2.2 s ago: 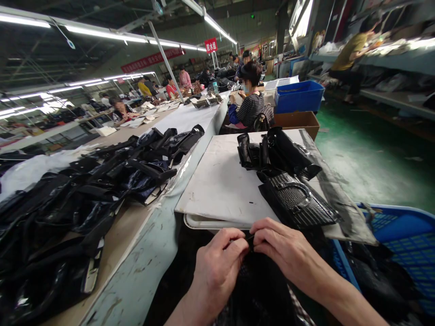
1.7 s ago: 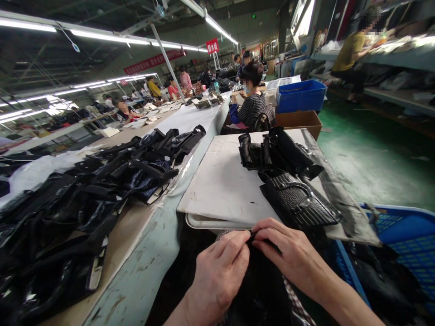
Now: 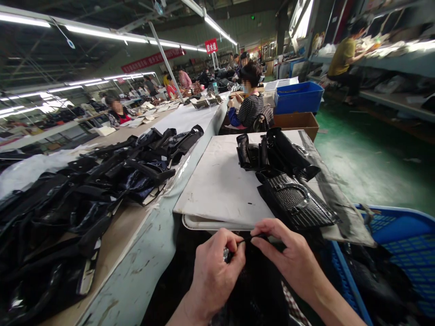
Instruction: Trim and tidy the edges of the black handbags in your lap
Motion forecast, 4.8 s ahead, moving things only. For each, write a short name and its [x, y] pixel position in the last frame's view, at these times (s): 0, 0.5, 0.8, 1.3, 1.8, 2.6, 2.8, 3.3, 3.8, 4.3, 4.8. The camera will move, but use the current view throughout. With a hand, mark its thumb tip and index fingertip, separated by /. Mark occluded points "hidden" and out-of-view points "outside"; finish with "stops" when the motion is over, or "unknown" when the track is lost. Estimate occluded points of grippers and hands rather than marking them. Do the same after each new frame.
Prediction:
glossy black handbag with fabric lining: [257, 290] [257, 285] [255, 282] [250, 280] [243, 288] [251, 286] [250, 286] [246, 286] [248, 290] [243, 291] [239, 292]
small black thread snips: [266, 239] [272, 240] [271, 237] [271, 234] [259, 239] [262, 235] [262, 235] [262, 232] [258, 235] [258, 233] hidden
left hand: [241, 244]/[238, 252] [241, 239]/[249, 239] [239, 238]/[249, 237] [240, 238]/[249, 238] [240, 242]/[245, 237] [233, 246]/[232, 240] [234, 244]/[234, 243] [235, 247]/[237, 258] [230, 241]/[233, 253] [227, 253]/[229, 241] [225, 241]/[225, 256]
right hand: [256, 241]/[255, 231] [259, 242]/[251, 231] [260, 236]/[250, 231] [258, 233]/[252, 231] [248, 239]/[241, 235] [249, 234]/[242, 230] [248, 234]/[242, 230] [249, 234]/[243, 234] [244, 236]/[240, 239] [244, 231]/[240, 234] [245, 230]/[241, 231]

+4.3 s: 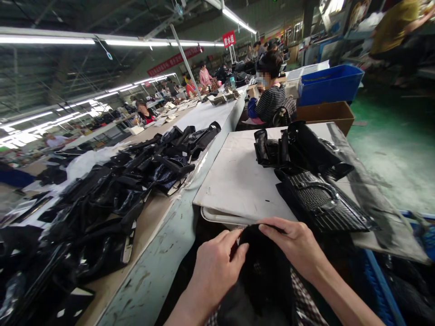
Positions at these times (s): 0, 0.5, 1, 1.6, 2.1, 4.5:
glossy black handbag with fabric lining: [260, 281] [255, 282] [251, 285] [257, 277] [261, 276] [236, 252]
left hand: [243, 244]/[246, 233] [242, 233]/[241, 246] [237, 257]/[223, 276] [251, 232]/[254, 233] [250, 234]/[251, 242] [203, 259]/[210, 258]
right hand: [262, 226]/[257, 228] [262, 224]/[257, 226] [260, 224]/[254, 224] [259, 229]/[255, 231] [272, 232]/[261, 222] [280, 258]/[270, 237]

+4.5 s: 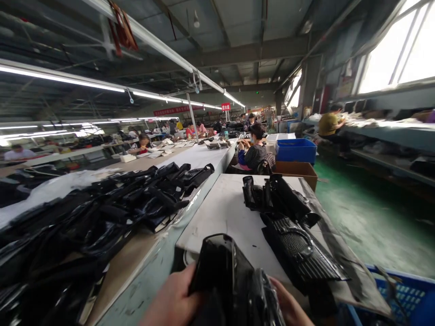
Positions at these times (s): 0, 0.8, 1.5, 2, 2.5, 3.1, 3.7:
glossy black handbag with fabric lining: [232, 288] [256, 291] [241, 307] [242, 309] [244, 310] [239, 317] outside
left hand: [209, 284]/[214, 285] [236, 273]/[242, 280] [234, 294]/[238, 278] [232, 290]/[233, 279] [236, 279]/[237, 280] [244, 266]/[245, 269] [226, 304]/[227, 315]
right hand: [271, 299]/[261, 281] [256, 255]/[254, 260] [250, 259]/[252, 264] [247, 252]/[248, 258] [247, 257]/[250, 263] [251, 257]/[251, 264] [248, 254]/[248, 259]

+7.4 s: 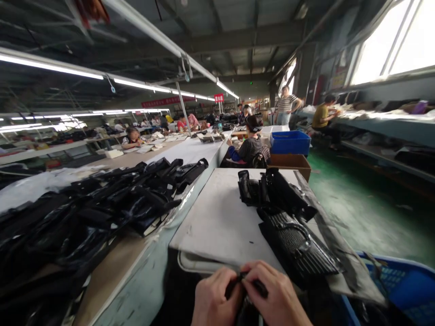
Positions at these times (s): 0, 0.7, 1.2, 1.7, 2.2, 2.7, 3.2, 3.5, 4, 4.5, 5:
glossy black handbag with fabric lining: [246, 310] outside [248, 298] [243, 277] outside outside outside outside outside outside outside
small black thread snips: [258, 286] [261, 284] [255, 280] hidden hidden hidden outside outside outside [269, 317] [267, 308]
right hand: [248, 284]/[245, 292] [251, 280]/[251, 287] [249, 277]/[249, 276] [244, 266]/[248, 256] [276, 315]/[266, 287] outside/[264, 292] outside/[252, 289] outside/[253, 289] [265, 319]/[258, 295] [258, 300]/[252, 290] [255, 302]/[256, 302]

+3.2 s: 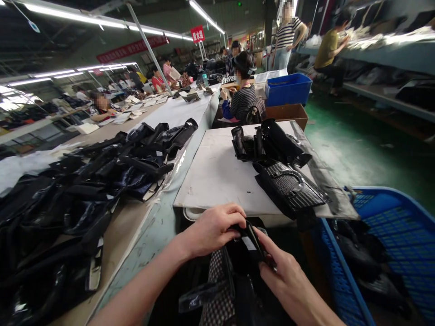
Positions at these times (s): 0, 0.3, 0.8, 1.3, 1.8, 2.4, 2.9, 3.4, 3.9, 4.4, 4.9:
glossy black handbag with fabric lining: [249, 281] [252, 283] [259, 281] [251, 263] [253, 267] [245, 260] [244, 258] [247, 264] [254, 270] [255, 269] [242, 259]
small black thread snips: [266, 257] [268, 257] [266, 250] [264, 244] [263, 238] [258, 231] [260, 231] [264, 235] hidden hidden hidden
left hand: [239, 232]/[247, 232] [252, 232]/[253, 233] [253, 226]/[255, 227] [239, 222]/[238, 223] [236, 222]/[240, 227] [238, 221]/[238, 222] [239, 217]/[240, 218] [241, 220]/[239, 221] [244, 221]/[241, 222] [243, 223]/[239, 224] [229, 226]/[231, 209]
right hand: [265, 266]/[249, 227] [259, 260]/[250, 226] [261, 245]/[254, 229] [254, 234]/[249, 227] [251, 235]/[253, 235] [251, 228]/[251, 233] [251, 226]/[252, 231] [252, 228]/[257, 225] [256, 236]/[249, 237] [242, 229]/[237, 228] [243, 222]/[233, 222]

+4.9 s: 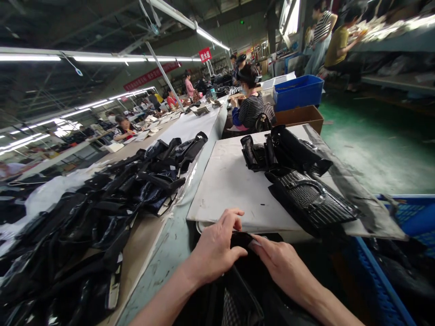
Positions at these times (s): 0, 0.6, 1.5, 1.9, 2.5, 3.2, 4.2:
left hand: [241, 249]/[242, 230] [236, 240]/[237, 237] [238, 239]/[241, 246] [237, 238]/[239, 245] [240, 237]/[242, 242] [242, 243]/[230, 231] [227, 248]/[232, 245]
right hand: [256, 244]/[246, 243] [257, 246]/[248, 240] [250, 240]/[247, 240] [251, 238]/[249, 244] [254, 238]/[253, 245] [245, 248]/[242, 241] [253, 244]/[248, 244]

